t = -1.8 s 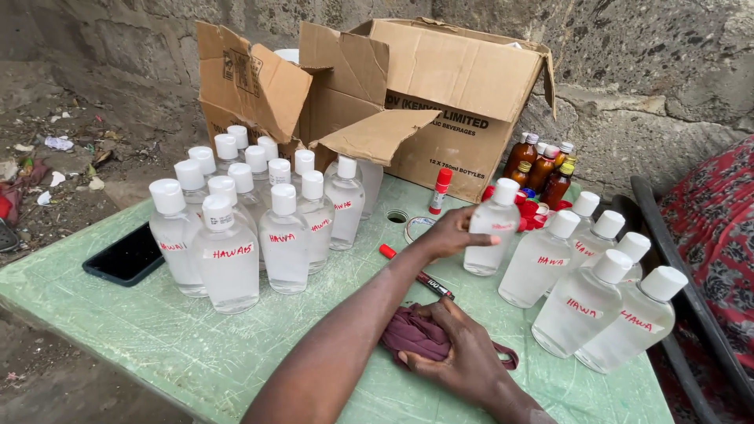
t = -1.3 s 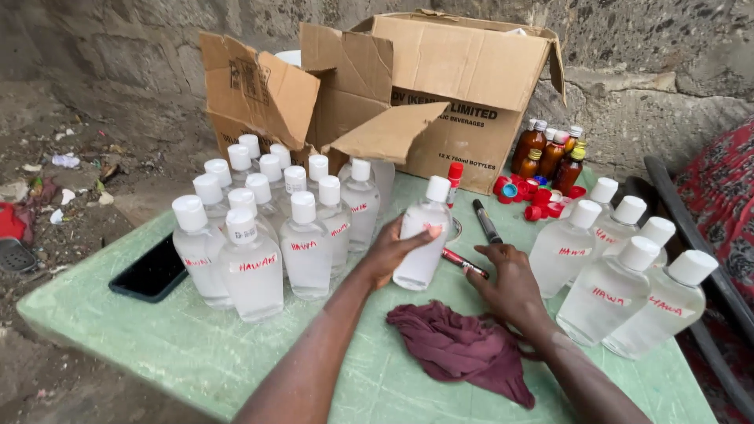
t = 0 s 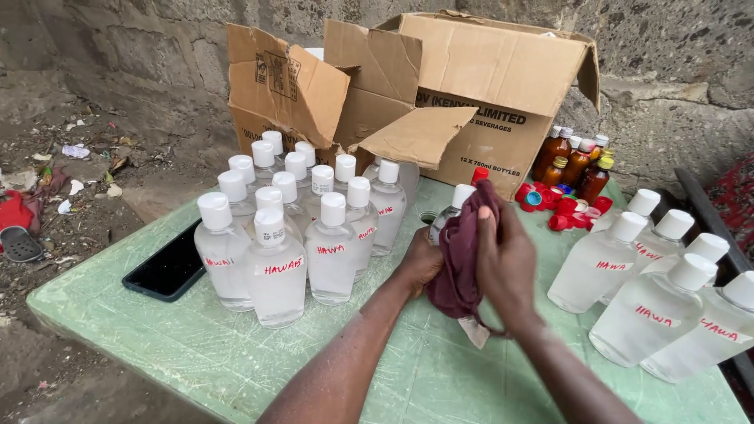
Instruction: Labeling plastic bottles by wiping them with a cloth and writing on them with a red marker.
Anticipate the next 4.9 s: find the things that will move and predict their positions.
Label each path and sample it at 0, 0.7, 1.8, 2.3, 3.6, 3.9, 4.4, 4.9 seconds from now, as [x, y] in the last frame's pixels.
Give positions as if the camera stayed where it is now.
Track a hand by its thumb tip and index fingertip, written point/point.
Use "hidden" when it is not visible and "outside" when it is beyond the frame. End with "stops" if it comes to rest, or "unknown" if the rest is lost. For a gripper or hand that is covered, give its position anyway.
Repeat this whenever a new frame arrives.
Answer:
clear plastic bottle with white cap: [448, 224] [481, 235] [470, 221] [456, 233] [458, 232] [447, 242] [459, 251] [466, 246]
maroon cloth: [464, 259] [487, 293] [493, 265] [439, 281] [460, 359] stops
red marker: [494, 277] [494, 277] [494, 277] [494, 277] [494, 277] [486, 272] [505, 242] [610, 171]
left hand: [478, 235]/[474, 225] [488, 254]/[480, 217] [431, 191]/[484, 202] [449, 198]/[469, 205] [475, 202]/[481, 208] [449, 193]/[466, 217] [477, 215]/[481, 221] [471, 204]/[460, 184]
right hand: [490, 201]/[486, 200] [499, 217]/[502, 208] [443, 277]/[433, 233] [428, 287]/[438, 271] [477, 280]/[445, 294] [490, 286]/[505, 268] [514, 253]/[521, 249] [653, 162]/[649, 171]

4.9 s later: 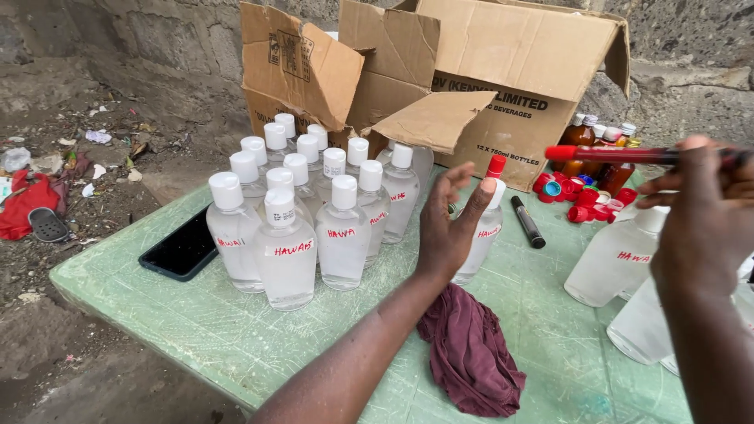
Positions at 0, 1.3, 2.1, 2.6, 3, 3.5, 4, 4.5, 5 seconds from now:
clear plastic bottle with white cap: [482, 234] [482, 234] [484, 247] [491, 255] [485, 254] stops
red marker: [642, 155] [706, 193] [561, 238] [540, 240] [592, 234] [565, 259] [553, 269] stops
left hand: [489, 190]/[477, 169] [504, 202]/[511, 215] [493, 205]/[492, 218] [497, 211]/[501, 223] [492, 210]/[493, 224] [461, 195]/[486, 220] [465, 198]/[488, 229] stops
right hand: [692, 146]/[686, 157] [747, 149]/[710, 183] [515, 223]/[541, 203] [508, 227]/[519, 213] [561, 205]/[547, 207] [512, 231]/[514, 226] [500, 236]/[510, 235] stops

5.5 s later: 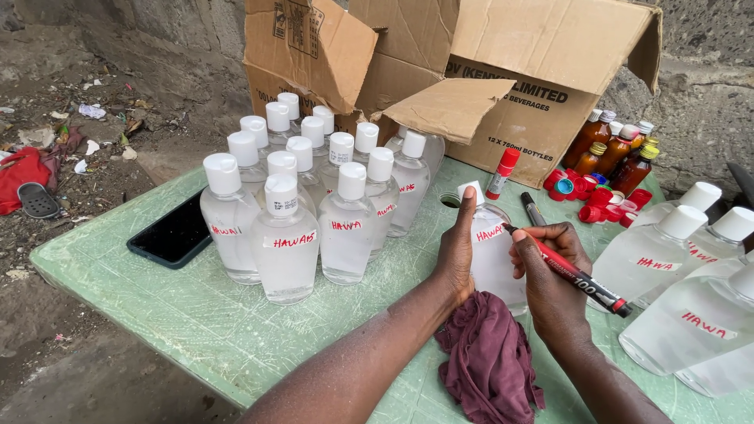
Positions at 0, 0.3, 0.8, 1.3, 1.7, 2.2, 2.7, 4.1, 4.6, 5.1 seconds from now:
clear plastic bottle with white cap: [492, 252] [492, 252] [487, 232] [484, 231] [484, 231] [484, 231] [484, 231] [483, 235] [438, 217] [431, 216]
red marker: [569, 271] [577, 272] [604, 265] [654, 236] [693, 216] [682, 227] [621, 232] [630, 307] [621, 319] [613, 288]
red marker cap: hidden hidden hidden [468, 201] [508, 216] [533, 262] hidden hidden hidden hidden
left hand: [475, 192]/[498, 227] [473, 189]/[497, 222] [503, 196]/[493, 211] [491, 192]/[484, 186] [523, 200]/[530, 186] [533, 227]/[559, 243] [539, 225]/[565, 249] [599, 279]/[571, 314] [602, 292]/[558, 332] [583, 276]/[611, 285]
right hand: [516, 232]/[524, 235] [520, 232]/[527, 237] [545, 219]/[552, 221] [613, 200]/[585, 192] [641, 183]/[639, 192] [628, 200]/[624, 255] [583, 212]/[580, 256] [560, 310]/[549, 241] [443, 258]/[447, 236] [472, 256]/[456, 229]

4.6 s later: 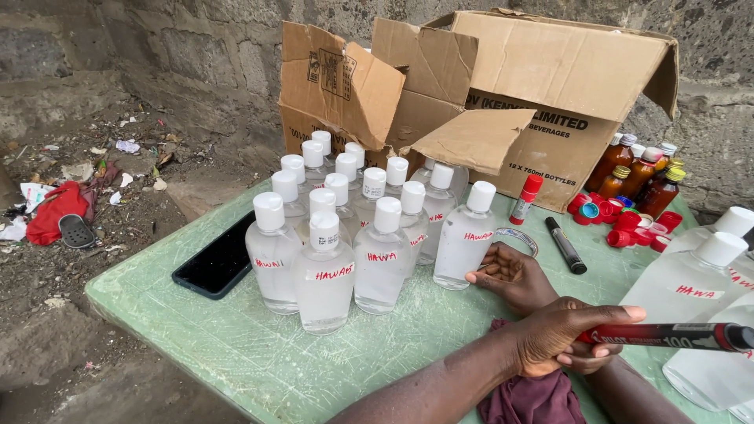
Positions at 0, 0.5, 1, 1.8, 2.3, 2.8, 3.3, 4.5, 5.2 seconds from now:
clear plastic bottle with white cap: [683, 286] [683, 286] [683, 286] [683, 286] [660, 254] [549, 276] [549, 284] [586, 320] [600, 319]
maroon cloth: [530, 392] [530, 392] [530, 392] [529, 389] [546, 396] [552, 401] [544, 398] [607, 397] [592, 412]
red marker: [662, 336] [655, 306] [553, 278] [545, 268] stops
left hand: [638, 312]/[596, 352] [617, 295]/[645, 304] [526, 263]/[499, 269] [654, 276]/[609, 240] [672, 242]/[649, 215] [570, 238]/[551, 216] [573, 238]/[568, 231] [572, 244]/[563, 282] [605, 243]/[609, 274]
right hand: [470, 279]/[472, 257] [500, 277]/[482, 250] [554, 315]/[552, 317] [517, 390]/[507, 337] [531, 387]/[517, 344] [598, 256]/[571, 259] [560, 358]/[542, 331] [615, 308]/[562, 336] [593, 322]/[549, 319]

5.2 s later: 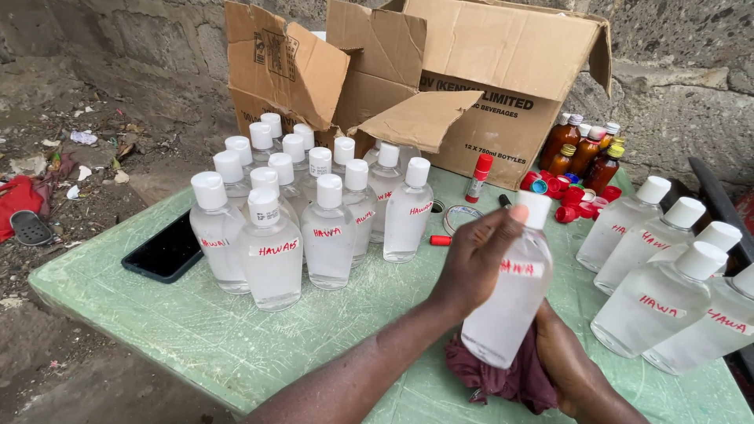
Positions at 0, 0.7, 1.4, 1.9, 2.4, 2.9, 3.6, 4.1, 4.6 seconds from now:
clear plastic bottle with white cap: [509, 285] [542, 261] [526, 272] [522, 273] [501, 266] [549, 308] [540, 307] [554, 315] [561, 317]
maroon cloth: [507, 371] [543, 352] [546, 301] [534, 312] [542, 343] [597, 321] [585, 343] [606, 326] [608, 344]
left hand: [519, 216]/[526, 245] [559, 295]/[538, 247] [504, 238]/[547, 257] [512, 244]/[553, 263] [509, 238]/[530, 247] [586, 363]/[574, 303] [576, 355]/[560, 312] [578, 372]/[581, 313] [578, 376]/[569, 337]
right hand: [520, 292]/[486, 291] [573, 279]/[557, 270] [528, 291]/[549, 276] [529, 290]/[523, 271] [539, 291]/[533, 273] [610, 256]/[597, 248] [591, 271]/[581, 238] [656, 248]/[600, 250] [640, 252]/[590, 261]

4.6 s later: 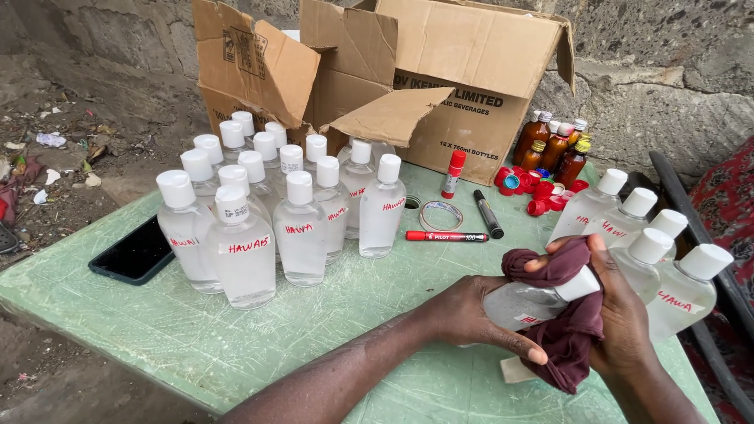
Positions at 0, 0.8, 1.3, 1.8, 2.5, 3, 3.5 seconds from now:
clear plastic bottle with white cap: [527, 303] [501, 292] [536, 271] [497, 290] [486, 273] [469, 262] [455, 259]
maroon cloth: [565, 324] [519, 338] [539, 322] [506, 343] [502, 346] [515, 336] [515, 326]
left hand: [540, 356]/[535, 321] [518, 278]/[480, 252] [497, 242]/[486, 253] [532, 290]/[536, 280] [518, 240]/[509, 248] [470, 204]/[475, 222] [490, 221]/[482, 228]
right hand: [597, 239]/[553, 250] [543, 272]/[503, 255] [508, 284]/[529, 254] [471, 314]/[476, 285] [459, 322]/[457, 294] [462, 327]/[498, 314] [515, 294]/[505, 268]

